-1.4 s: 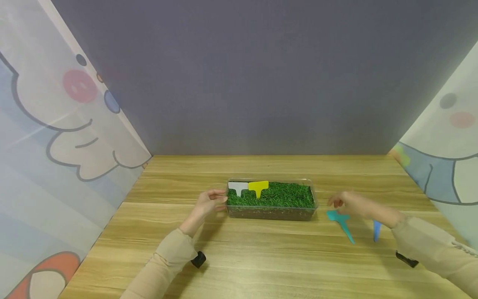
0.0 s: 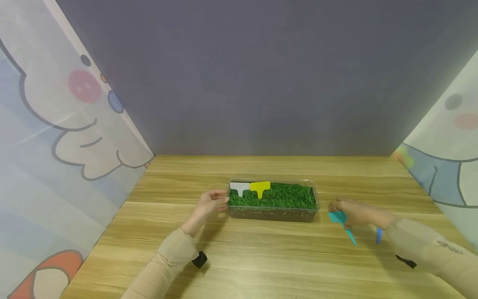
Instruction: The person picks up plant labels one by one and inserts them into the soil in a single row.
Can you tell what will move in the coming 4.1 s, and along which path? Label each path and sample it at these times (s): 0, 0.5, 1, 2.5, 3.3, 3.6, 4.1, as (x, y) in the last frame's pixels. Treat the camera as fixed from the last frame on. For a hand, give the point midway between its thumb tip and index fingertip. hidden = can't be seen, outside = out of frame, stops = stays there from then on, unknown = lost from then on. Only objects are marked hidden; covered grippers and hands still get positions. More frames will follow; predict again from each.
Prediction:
teal plant label: (342, 221) (342, 221) (343, 220) (345, 208) (334, 192) (328, 187) hidden
right hand: (341, 227) (342, 225) (344, 225) (349, 203) (334, 187) (328, 182) unknown

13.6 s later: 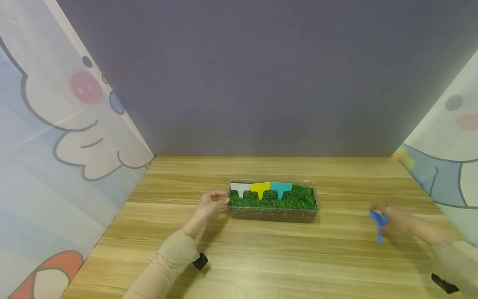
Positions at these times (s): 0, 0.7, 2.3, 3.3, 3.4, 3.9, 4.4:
blue plant label: (381, 223) (380, 222) hidden (369, 204) (367, 202) (355, 193) (345, 185)

